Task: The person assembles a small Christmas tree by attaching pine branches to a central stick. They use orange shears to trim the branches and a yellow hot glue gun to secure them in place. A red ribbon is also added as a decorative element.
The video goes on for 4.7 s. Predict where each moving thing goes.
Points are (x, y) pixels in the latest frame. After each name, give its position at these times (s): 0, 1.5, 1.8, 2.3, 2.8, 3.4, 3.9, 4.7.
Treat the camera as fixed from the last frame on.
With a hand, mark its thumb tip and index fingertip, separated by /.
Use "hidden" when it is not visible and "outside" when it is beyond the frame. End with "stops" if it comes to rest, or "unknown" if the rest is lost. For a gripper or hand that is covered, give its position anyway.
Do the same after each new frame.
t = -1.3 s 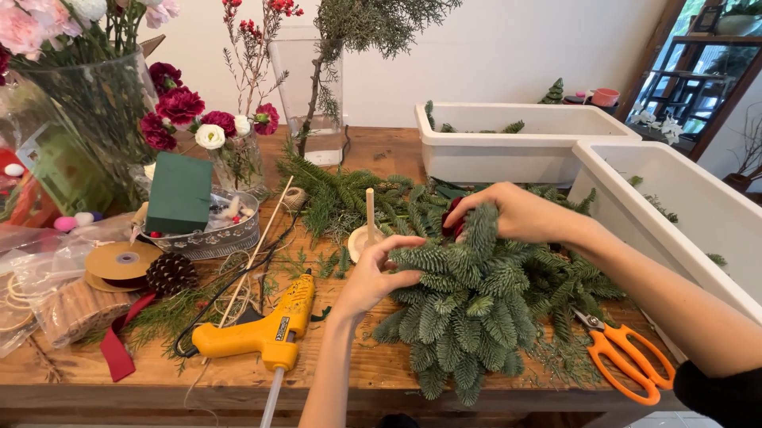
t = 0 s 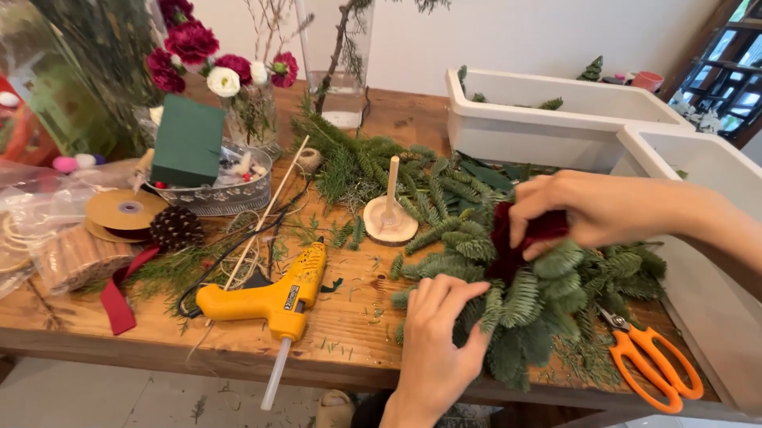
small fir Christmas tree: (506, 297) (535, 308) (532, 309) (529, 307) (524, 300) (483, 284) (508, 302) (522, 310)
dark red velvet ribbon loop: (522, 235) (524, 226) (521, 224) (517, 224) (510, 227) (504, 191) (499, 201) (532, 200)
left hand: (480, 324)/(487, 288) (495, 291)/(493, 282) (481, 285)/(481, 282) (478, 292)/(481, 278) (476, 292)/(479, 278) (440, 278)/(458, 231) (442, 261)/(440, 238) (509, 238)/(520, 222)
right hand: (532, 251)/(524, 261) (518, 240)/(509, 237) (513, 242)/(502, 235) (511, 242)/(498, 235) (509, 236)/(493, 232) (510, 208)/(499, 218) (662, 198)/(636, 172) (610, 352)/(595, 338)

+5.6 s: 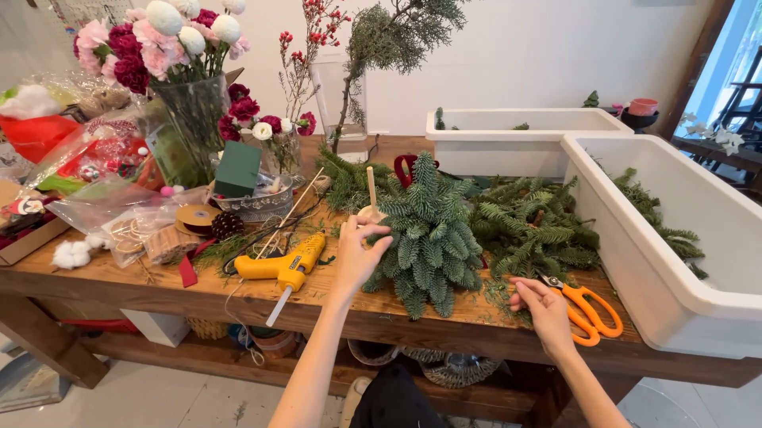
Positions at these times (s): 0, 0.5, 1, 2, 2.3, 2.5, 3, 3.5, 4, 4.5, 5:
orange shears: (581, 307) (581, 307) (581, 307) (583, 307) (553, 345) (557, 352) (586, 354) (580, 299) (556, 284) stops
small fir sprig: hidden hidden (379, 202) (338, 196) (446, 253) (478, 276) (489, 288) (492, 298) (495, 305) (456, 289) (452, 292)
left hand: (392, 236)/(391, 231) (358, 210)/(362, 201) (386, 200)/(385, 201) (346, 201)/(342, 187) (435, 256)/(432, 248) (483, 278)/(480, 271) (503, 291)/(495, 279) (502, 307)/(495, 291) (502, 309)/(495, 296) (468, 288)/(454, 289) (461, 292)/(453, 288)
right hand: (519, 286)/(510, 280) (519, 286)/(508, 280) (517, 287)/(508, 281) (573, 316)/(580, 295) (523, 347)/(532, 334) (526, 351)/(537, 348) (552, 361)/(570, 359) (584, 320)/(586, 290) (509, 303)/(505, 304) (546, 292)/(546, 278) (555, 292)/(547, 301)

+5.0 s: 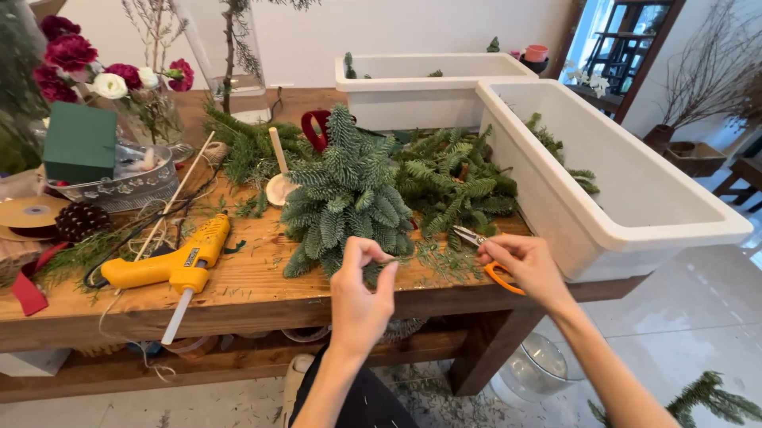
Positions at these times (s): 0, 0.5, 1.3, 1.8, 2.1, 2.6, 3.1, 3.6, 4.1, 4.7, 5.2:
small fir Christmas tree: (345, 193) (345, 193) (345, 193) (345, 193) (345, 193) (345, 193) (326, 205) (326, 189) (335, 194) (345, 196) (348, 190)
dark red velvet ribbon loop: (316, 128) (316, 128) (316, 128) (316, 128) (316, 128) (316, 128) (312, 134) (316, 145) (335, 170) (330, 164) (331, 155)
small fir sprig: (383, 265) (392, 266) (425, 230) (418, 236) (424, 236) (260, 223) (228, 159) hidden hidden hidden hidden
left hand: (393, 263)/(384, 261) (407, 268)/(392, 263) (435, 230)/(421, 223) (430, 236)/(416, 226) (432, 242)/(417, 231) (278, 226)/(277, 206) (239, 160)/(245, 163) (287, 192)/(285, 191) (304, 187)/(304, 214) (331, 200)/(327, 227) (329, 195)/(328, 218)
right hand: (484, 246)/(477, 255) (505, 270)/(499, 235) (484, 276)/(474, 267) (494, 257)/(503, 221) (441, 235)/(434, 230) (450, 197)/(456, 199) (378, 133)/(329, 149) (349, 171)/(349, 174) (365, 175)/(387, 191) (355, 184)/(361, 185) (361, 174)/(364, 178)

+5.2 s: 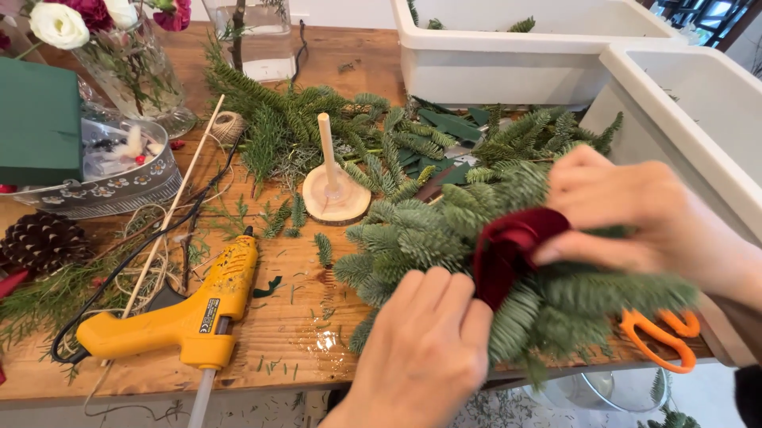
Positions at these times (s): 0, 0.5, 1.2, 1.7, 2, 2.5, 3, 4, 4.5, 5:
small fir Christmas tree: (494, 273) (475, 285) (475, 289) (473, 287) (476, 293) (477, 316) (467, 305) (469, 300) (444, 274) (445, 275)
dark red velvet ribbon loop: (512, 247) (433, 197) (439, 207) (444, 206) (447, 209) (438, 211) (432, 191) (437, 184) (435, 154) (439, 160)
left hand: (472, 293)/(466, 333) (417, 281)/(419, 265) (412, 265)/(406, 252) (411, 264)/(402, 240) (409, 264)/(401, 250) (425, 300)/(404, 241) (385, 273)/(379, 253) (394, 241)/(403, 228) (431, 187)/(443, 178) (419, 168)/(432, 180)
right hand: (541, 265)/(534, 262) (441, 184)/(444, 196) (430, 181)/(485, 205) (432, 178)/(491, 201) (430, 180)/(486, 201) (431, 182)/(464, 210) (444, 179)/(459, 202) (661, 254)/(628, 245) (564, 338)/(544, 322) (589, 341)/(566, 325)

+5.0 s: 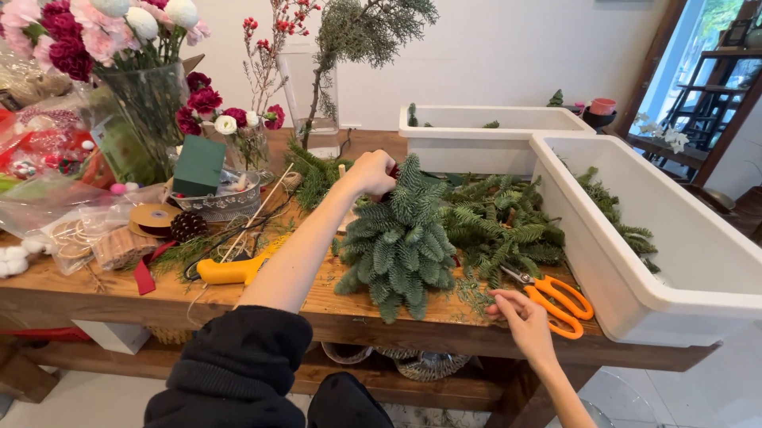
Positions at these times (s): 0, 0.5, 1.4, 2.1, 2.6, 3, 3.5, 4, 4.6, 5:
small fir Christmas tree: (399, 241) (398, 249) (402, 257) (412, 251) (424, 243) stops
orange shears: (551, 300) (551, 300) (551, 300) (551, 300) (552, 305) (595, 321) (592, 341) (585, 318) (579, 310) (576, 309)
dark red velvet ribbon loop: (392, 176) (394, 186) (401, 228) (419, 175) (413, 191) stops
left hand: (385, 183)/(389, 186) (392, 190)/(393, 196) (402, 202)/(398, 204) (409, 148)/(415, 148) (459, 215)/(474, 208) (533, 278)/(549, 258) (518, 229)/(523, 227) (489, 144)/(494, 139) (508, 247)/(506, 225) (488, 206)/(495, 180)
right hand: (498, 300)/(488, 294) (500, 304)/(490, 300) (503, 308)/(493, 304) (500, 305)/(491, 301) (552, 316)/(557, 280) (593, 311)/(588, 306) (583, 326)/(587, 319) (582, 294)/(578, 294) (576, 293)/(565, 298) (580, 291)/(571, 299)

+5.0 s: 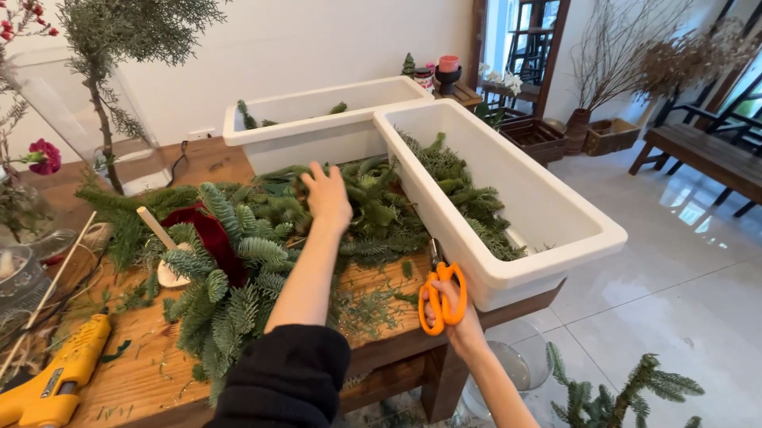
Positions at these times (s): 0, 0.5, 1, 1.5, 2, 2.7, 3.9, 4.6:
orange shears: (441, 291) (440, 292) (441, 294) (436, 320) (456, 379) (446, 399) (449, 404) (449, 417)
small fir sprig: hidden hidden hidden (381, 279) (368, 318) (364, 327) (383, 334) (384, 336)
left hand: (331, 210)/(332, 178) (321, 193)/(307, 172) (339, 239)/(341, 241) (396, 284)/(378, 263) (378, 325)/(363, 329) (369, 331)/(375, 340) (387, 339)/(391, 348) (389, 338)/(391, 347)
right hand: (434, 279)/(429, 288) (433, 281)/(429, 293) (432, 288)/(427, 287) (414, 314)/(425, 304) (425, 380)/(437, 359) (408, 387)/(427, 373) (417, 400)/(455, 405) (420, 399)/(433, 424)

